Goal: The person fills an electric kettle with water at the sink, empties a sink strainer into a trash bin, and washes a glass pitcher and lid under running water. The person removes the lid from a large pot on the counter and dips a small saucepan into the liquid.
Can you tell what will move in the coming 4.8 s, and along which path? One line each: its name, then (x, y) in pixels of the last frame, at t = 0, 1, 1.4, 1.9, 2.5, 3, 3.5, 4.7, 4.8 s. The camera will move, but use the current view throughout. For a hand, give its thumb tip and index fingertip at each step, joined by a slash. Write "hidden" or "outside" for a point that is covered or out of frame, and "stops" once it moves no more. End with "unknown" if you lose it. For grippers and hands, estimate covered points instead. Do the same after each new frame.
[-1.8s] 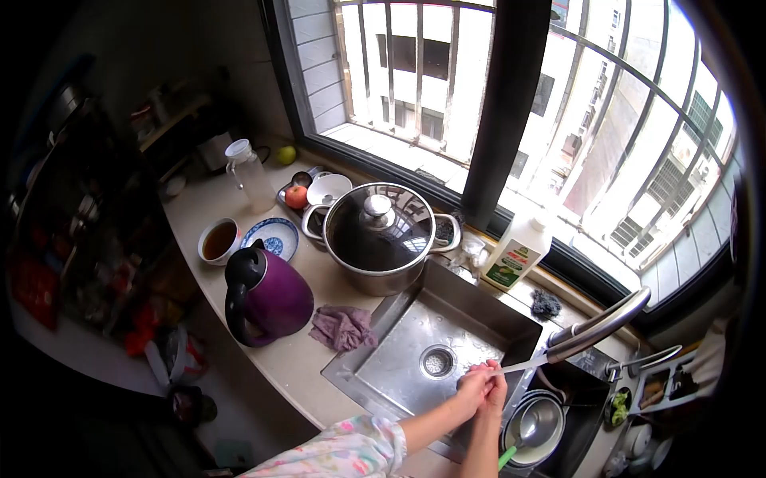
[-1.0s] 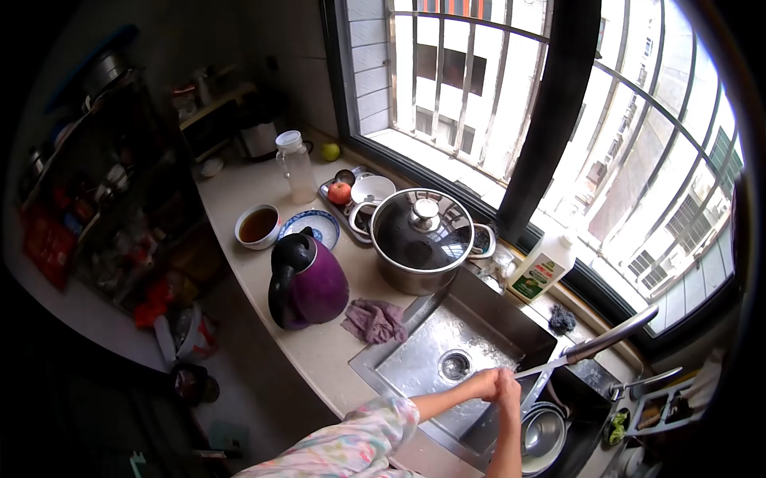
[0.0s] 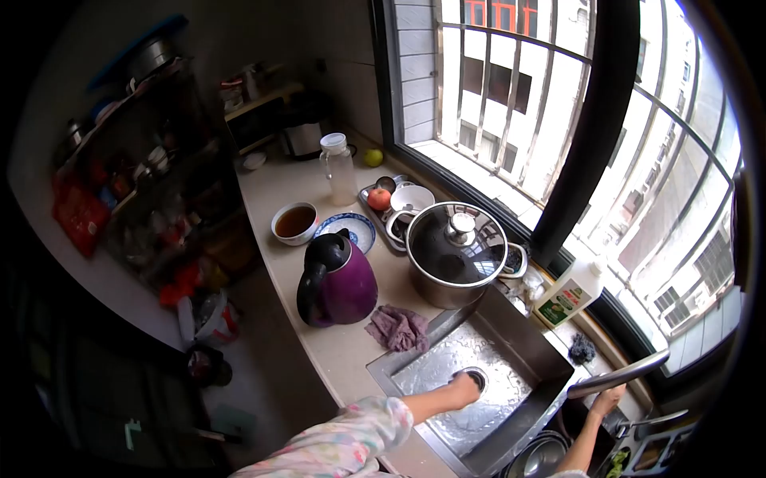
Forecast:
clear glass pitcher: (339, 173) (339, 173) (338, 170) (330, 117) (488, 405) (501, 400) (508, 393) (524, 396) (523, 397)
white pitcher lid: (333, 142) (333, 142) (334, 140) (315, 76) (521, 418) (525, 403) (531, 395) (559, 394) (569, 402)
left hand: (464, 398)/(467, 393) (308, 235)/(311, 227) (337, 155)/(338, 157) (298, 91)/(298, 97) (485, 415)/(477, 406) (496, 407)/(493, 402) (505, 404)/(498, 398) (516, 404)/(508, 395) (512, 404)/(508, 394)
right hand: (608, 376)/(616, 378) (407, 375)/(423, 369) (393, 385)/(408, 385) (432, 387)/(447, 384) (525, 417)/(540, 397) (519, 414)/(525, 406) (524, 404)/(531, 399) (571, 385)/(573, 386) (578, 400)/(579, 399)

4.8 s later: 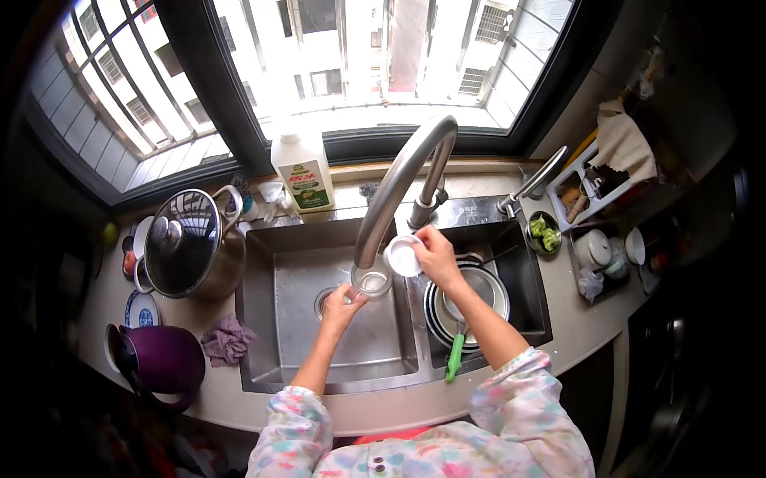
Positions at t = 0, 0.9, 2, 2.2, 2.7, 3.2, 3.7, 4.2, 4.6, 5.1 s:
clear glass pitcher: (371, 282) (366, 276) (366, 276) (366, 276) (354, 285) (364, 301) (363, 297) (355, 312) (331, 327) (380, 338)
white pitcher lid: (405, 256) (350, 289) (355, 320) (347, 326) (356, 348) (355, 359) (346, 350) (338, 365) (283, 370) (329, 376)
left hand: (365, 298)/(353, 296) (332, 282)/(332, 272) (340, 306)/(331, 290) (336, 316)/(330, 294) (362, 325)/(357, 307) (363, 320)/(358, 320) (360, 319)/(340, 295) (352, 326)/(331, 307) (277, 328)/(287, 332) (333, 339)/(344, 350)
right hand: (415, 242)/(417, 240) (442, 180)/(443, 184) (360, 305)/(374, 296) (351, 315)/(365, 307) (339, 304)/(344, 285) (343, 318)/(350, 307) (367, 295)/(373, 269) (373, 298)/(369, 288) (368, 325)/(367, 320) (412, 335)/(418, 324)

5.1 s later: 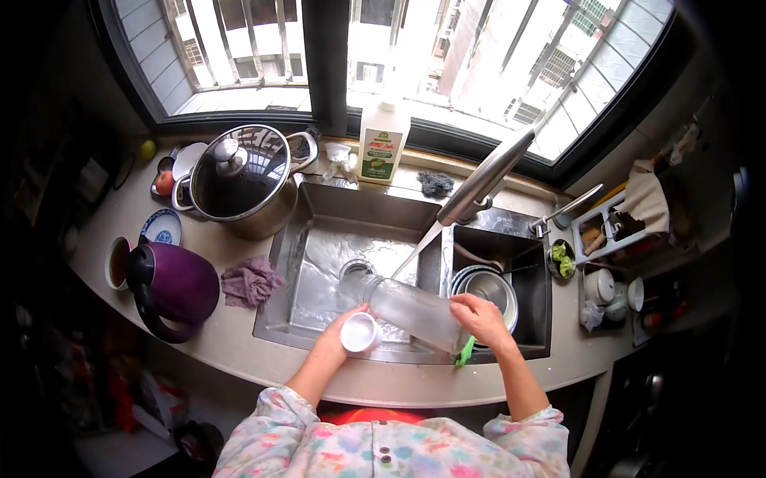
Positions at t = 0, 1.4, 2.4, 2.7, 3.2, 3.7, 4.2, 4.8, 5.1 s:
clear glass pitcher: (409, 311) (400, 271) (387, 242) (389, 241) (416, 250) (406, 271) (410, 267) (385, 271) (402, 278)
white pitcher lid: (359, 333) (372, 319) (395, 276) (392, 270) (393, 295) (371, 311) (340, 313) (297, 313) (340, 330)
left hand: (363, 303)/(372, 315) (381, 288)/(377, 285) (385, 251)/(381, 251) (390, 246)/(393, 249) (404, 269)/(396, 266) (382, 292)/(379, 285) (378, 291)/(364, 284) (309, 275)/(321, 280) (344, 306)/(360, 308)
right hand: (453, 306)/(454, 301) (415, 265)/(405, 261) (412, 267)/(404, 261) (406, 262)/(405, 259) (406, 284)/(409, 277) (491, 201)/(509, 191) (493, 189)/(493, 182) (419, 264)/(402, 265) (438, 259)/(434, 252)

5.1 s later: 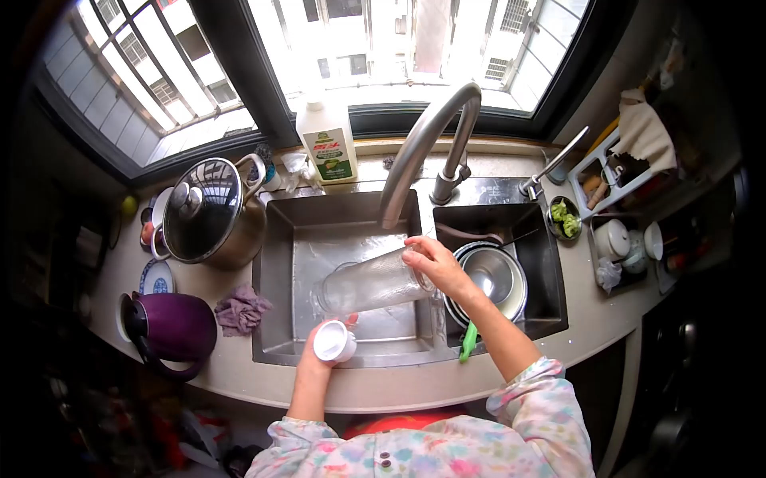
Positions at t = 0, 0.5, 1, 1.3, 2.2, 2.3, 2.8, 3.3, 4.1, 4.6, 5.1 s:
clear glass pitcher: (373, 283) (375, 285) (401, 289) (388, 304) (378, 315) (406, 306) (535, 238) (530, 227) (519, 225) (533, 228) (516, 227)
white pitcher lid: (334, 342) (355, 344) (331, 344) (306, 341) (238, 374) stops
left hand: (330, 318)/(346, 317) (355, 317)/(363, 321) (300, 321)/(326, 323) (295, 342)/(287, 327) (309, 333)/(318, 340) (338, 323)/(345, 334) (534, 253)/(524, 255) (531, 233)/(525, 230) (520, 217)/(512, 220) (525, 203)/(522, 217) (522, 209)/(514, 222)
right hand: (406, 256)/(406, 247) (391, 293)/(417, 237) (470, 284)/(466, 266) (461, 306)/(446, 294) (454, 332)/(443, 300) (478, 327)/(462, 295) (535, 204)/(542, 186) (538, 193)/(527, 178) (520, 187)/(505, 177) (525, 224)/(540, 194) (527, 225)/(517, 216)

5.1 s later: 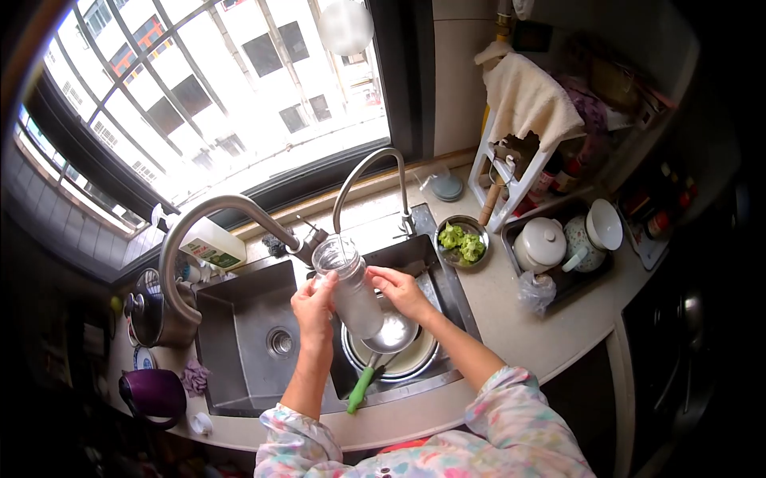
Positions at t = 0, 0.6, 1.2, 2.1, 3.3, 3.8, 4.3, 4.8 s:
clear glass pitcher: (349, 288) (351, 289) (309, 341) (266, 365) (330, 273) (325, 272) (301, 335) (282, 399)
left hand: (334, 274)/(332, 288) (349, 280)/(343, 295) (242, 359)/(256, 378) (252, 366)/(263, 382) (357, 291)/(339, 312) (350, 278)/(336, 297) (310, 363)/(291, 378) (249, 449)/(234, 441)
right hand: (375, 278)/(371, 267) (399, 237)/(402, 233) (366, 310)/(364, 303) (253, 373)/(270, 345) (401, 252)/(395, 247) (399, 240)/(400, 236) (384, 263)/(388, 252) (314, 330)/(293, 341)

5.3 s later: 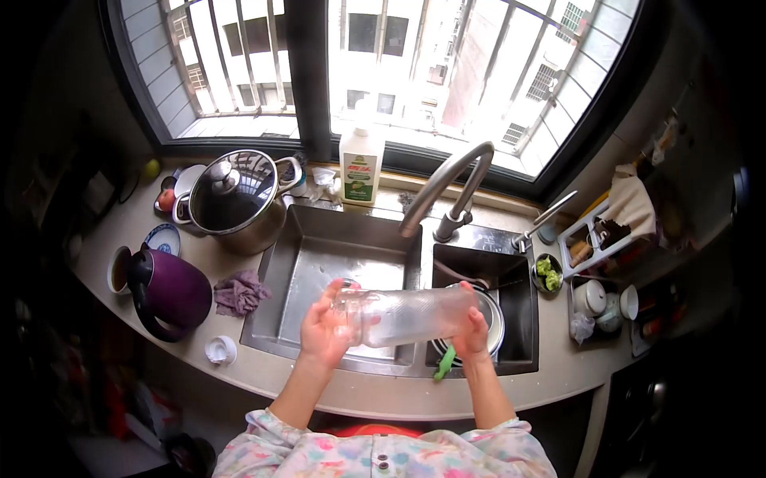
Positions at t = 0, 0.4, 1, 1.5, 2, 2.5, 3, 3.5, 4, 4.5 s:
clear glass pitcher: (403, 317) (394, 309) (382, 325) (356, 344) (386, 383) (245, 329) (152, 279) (156, 254) (167, 244) (171, 243)
purple electric kettle: (170, 292) (170, 292) (170, 292) (170, 292) (170, 292) (170, 292) (151, 297) (148, 292) stops
white bowl of brown liquid: (120, 270) (120, 270) (120, 270) (120, 270) (120, 270) (120, 270) (120, 270) (120, 270) (118, 269) (119, 243)
left hand: (329, 298)/(342, 287) (353, 296)/(368, 289) (327, 298)/(344, 300) (325, 311)/(301, 287) (379, 405)/(388, 371) (144, 329)/(125, 331) (130, 323)/(126, 325) (105, 307)/(113, 304) (115, 290)/(113, 278) (112, 263)/(115, 249)
right hand: (473, 311)/(462, 283) (407, 329)/(426, 276) (391, 356)/(426, 298) (418, 370)/(411, 331) (397, 386)/(401, 362) (254, 326)/(276, 328) (158, 281)/(171, 287) (162, 252)/(174, 260) (174, 249)/(178, 249) (177, 252)/(180, 253)

